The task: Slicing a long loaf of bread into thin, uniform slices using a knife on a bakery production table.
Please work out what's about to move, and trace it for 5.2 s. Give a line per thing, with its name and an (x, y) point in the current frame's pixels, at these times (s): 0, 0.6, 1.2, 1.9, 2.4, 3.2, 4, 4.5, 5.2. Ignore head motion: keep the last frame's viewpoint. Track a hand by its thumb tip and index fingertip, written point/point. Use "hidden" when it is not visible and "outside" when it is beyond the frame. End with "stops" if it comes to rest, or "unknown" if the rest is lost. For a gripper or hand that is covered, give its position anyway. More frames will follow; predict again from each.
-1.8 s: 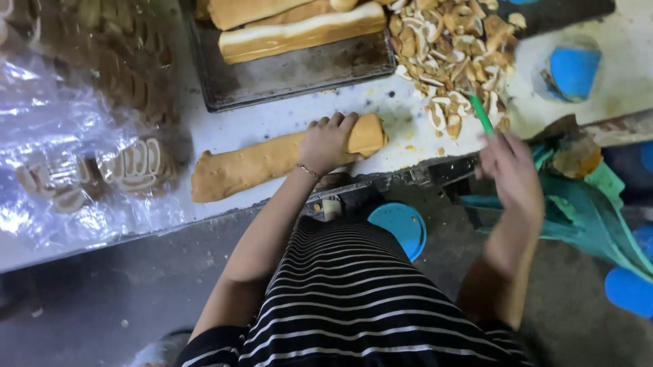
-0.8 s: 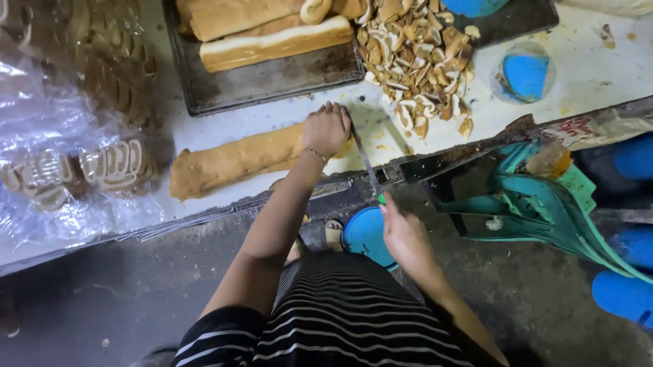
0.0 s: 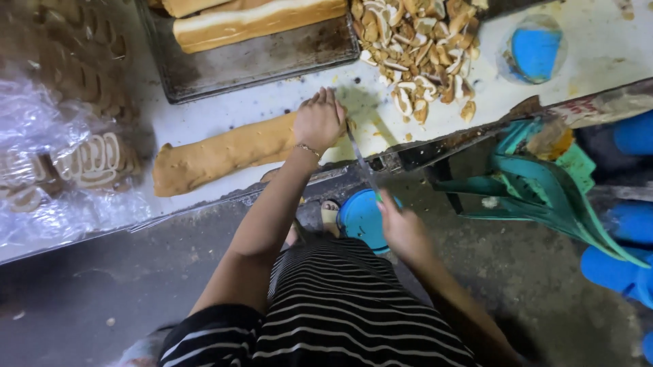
long knife with green handle: (360, 161) (345, 123) (356, 165) (346, 138) (349, 153) (352, 163) (344, 157) (340, 154) (445, 166)
small bread end trimmings: hidden (362, 129) (362, 129) (362, 129) (362, 129) (362, 129) (362, 129) (362, 129) (384, 104)
left hand: (340, 104)/(331, 90) (338, 103)/(330, 89) (339, 104)/(332, 93) (343, 130)/(331, 75) (356, 132)/(333, 98) (328, 102)/(312, 115) (323, 99)/(306, 118) (324, 99)/(309, 117) (384, 121)/(376, 86)
right hand: (380, 205)/(379, 190) (353, 163)/(356, 151) (377, 216)/(378, 199) (357, 177)/(357, 164) (360, 195)/(363, 178) (361, 214)/(366, 201) (359, 205)/(357, 187) (347, 201)/(354, 177) (439, 205)/(439, 200)

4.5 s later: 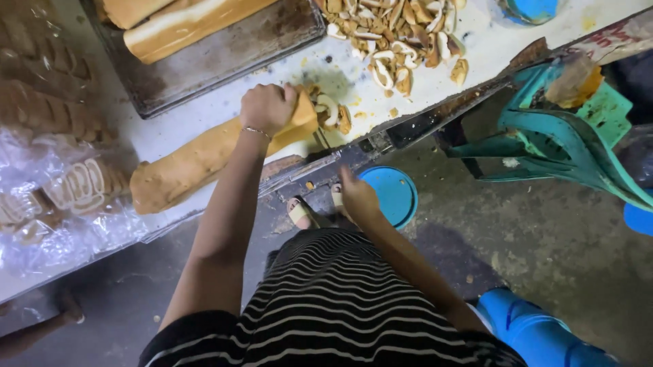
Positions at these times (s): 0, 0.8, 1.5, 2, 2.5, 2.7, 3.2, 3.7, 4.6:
long knife with green handle: (326, 143) (436, 143) (347, 36) (331, 59) (408, 124) (428, 130) (369, 96) (360, 95) (369, 100)
long golden rolled bread loaf: (220, 149) (229, 152) (237, 137) (251, 147) (241, 148) (240, 148) (235, 150) (240, 147) (268, 137)
small bread end trimmings: (333, 112) (363, 83) hidden hidden hidden hidden hidden hidden hidden
left hand: (292, 90)/(284, 111) (365, 102)/(349, 65) (151, 174)/(134, 170) (146, 181)/(154, 177) (137, 187)/(142, 176) (135, 189)/(140, 176) (143, 182)/(145, 168) (139, 175)/(151, 164) (184, 166)/(150, 175)
right hand: (341, 191)/(344, 165) (433, 186)/(434, 180) (343, 104)/(347, 95) (332, 109)/(332, 96) (388, 161)/(392, 153) (405, 168)/(406, 169) (376, 142)/(374, 140) (377, 151)/(371, 149) (388, 164)/(387, 146)

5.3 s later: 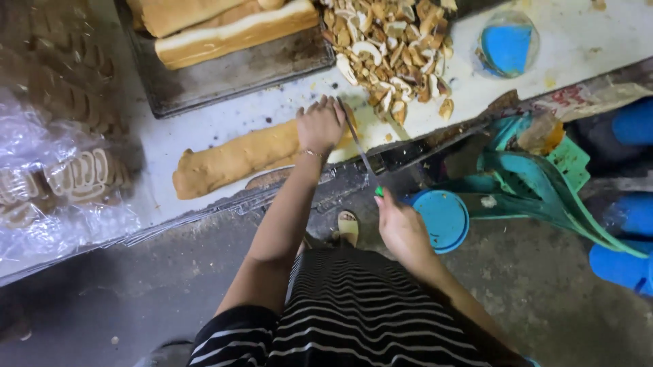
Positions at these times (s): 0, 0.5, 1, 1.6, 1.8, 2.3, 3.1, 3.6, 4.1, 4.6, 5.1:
long knife with green handle: (362, 155) (348, 120) (356, 151) (349, 152) (354, 156) (356, 170) (378, 175) (337, 117) (353, 155) (339, 140) (338, 144)
left hand: (338, 105)/(333, 99) (356, 108)/(332, 95) (358, 110)/(332, 96) (356, 109)/(332, 99) (357, 106)/(334, 112) (360, 106)/(335, 99) (337, 109)/(324, 94) (334, 109)/(321, 96) (352, 115)/(325, 98) stops
right hand: (379, 202)/(382, 194) (358, 154)/(363, 155) (373, 189)/(371, 176) (359, 186)/(358, 179) (368, 175)/(372, 207) (369, 212)/(372, 193) (401, 234)/(400, 221) (351, 153)/(355, 152) (373, 191)/(373, 193) (346, 167)/(347, 159) (354, 179)/(349, 165)

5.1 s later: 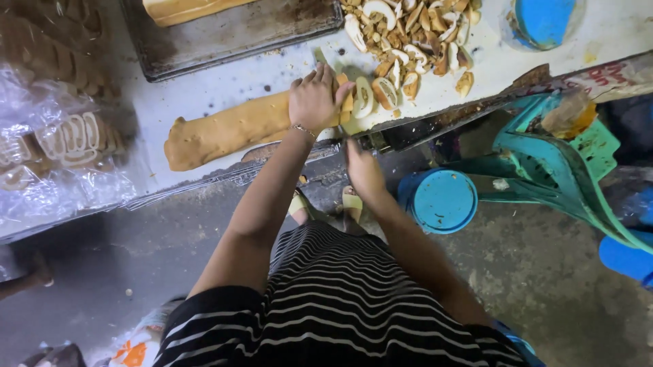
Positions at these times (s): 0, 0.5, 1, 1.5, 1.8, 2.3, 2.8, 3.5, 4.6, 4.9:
long knife with green handle: (339, 117) (345, 149) (347, 132) (339, 125) (339, 133) (327, 113) (336, 136) (359, 154) (323, 121) (331, 143)
long golden rolled bread loaf: (251, 122) (248, 122) (247, 123) (242, 124) (242, 124) (243, 125) (245, 125) (243, 124) (239, 126) (238, 127)
left hand: (353, 83)/(328, 65) (353, 82)/(323, 61) (324, 81)/(315, 68) (334, 84)/(315, 67) (341, 90)/(318, 70) (341, 88)/(318, 71) (340, 88)/(317, 69) (315, 88)/(306, 68) (333, 91)/(308, 71) (332, 91)/(307, 74)
right hand: (353, 156)/(350, 141) (368, 193)/(362, 176) (362, 186)/(366, 177) (350, 159)/(353, 158) (352, 173)/(356, 172) (335, 144)/(339, 139) (348, 153)/(344, 188) (383, 220)/(381, 204) (334, 146)/(337, 145) (345, 179)/(346, 170)

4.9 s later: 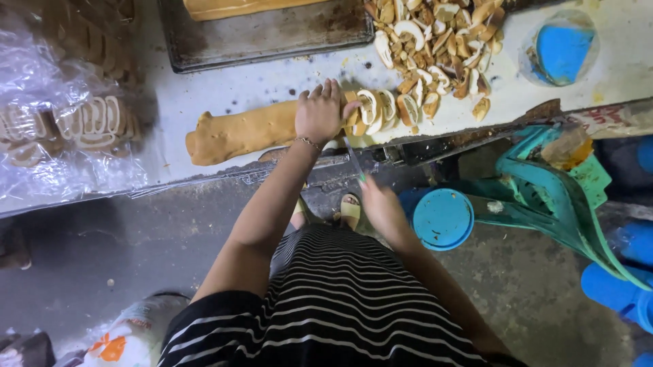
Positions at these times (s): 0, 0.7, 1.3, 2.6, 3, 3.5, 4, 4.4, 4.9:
long knife with green handle: (351, 153) (351, 161) (349, 142) (337, 141) (327, 118) (391, 218) (415, 255) (379, 211) (341, 125)
left hand: (358, 102)/(334, 83) (362, 104)/(331, 78) (333, 100)/(324, 86) (349, 103)/(324, 83) (348, 106)/(319, 100) (339, 129)/(321, 95) (299, 131)/(319, 89) (302, 131)/(317, 88) (316, 84)/(308, 92)
right hand: (362, 189)/(362, 180) (368, 210)/(365, 190) (354, 190)/(359, 185) (345, 172)/(346, 166) (340, 151)/(336, 159) (397, 268)/(397, 258) (426, 305)/(422, 296) (392, 262)/(388, 256) (349, 184)/(355, 164)

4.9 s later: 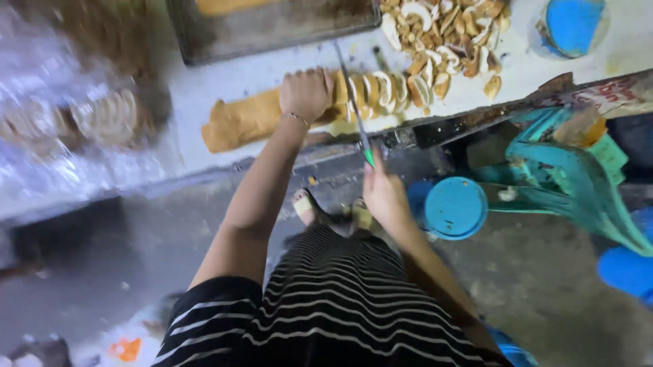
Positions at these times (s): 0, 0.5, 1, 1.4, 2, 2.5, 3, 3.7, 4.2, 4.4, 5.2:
long knife with green handle: (356, 112) (354, 116) (355, 115) (349, 117) (358, 139) (341, 115) (344, 132) (339, 125) (354, 136) (343, 129) (337, 129)
long golden rolled bread loaf: (270, 111) (270, 115) (271, 119) (270, 118) (270, 122) (268, 118) (267, 117) (265, 118) stops
left hand: (329, 75)/(320, 85) (329, 80)/(324, 90) (330, 85)/(324, 95) (330, 82)/(326, 90) (331, 82)/(323, 81) (352, 86)/(325, 74) (353, 84)/(326, 82) (353, 85)/(325, 87) (326, 83)/(313, 73) (325, 86)/(314, 77) (342, 90)/(317, 72)
right hand: (367, 169)/(372, 150) (370, 170)/(372, 149) (368, 175)/(372, 152) (358, 172)/(363, 148) (380, 181)/(379, 174) (353, 144)/(351, 138) (356, 166)/(354, 149) (352, 153)/(352, 180) (366, 189)/(370, 175) (355, 177)/(356, 163) (348, 157)/(348, 148)

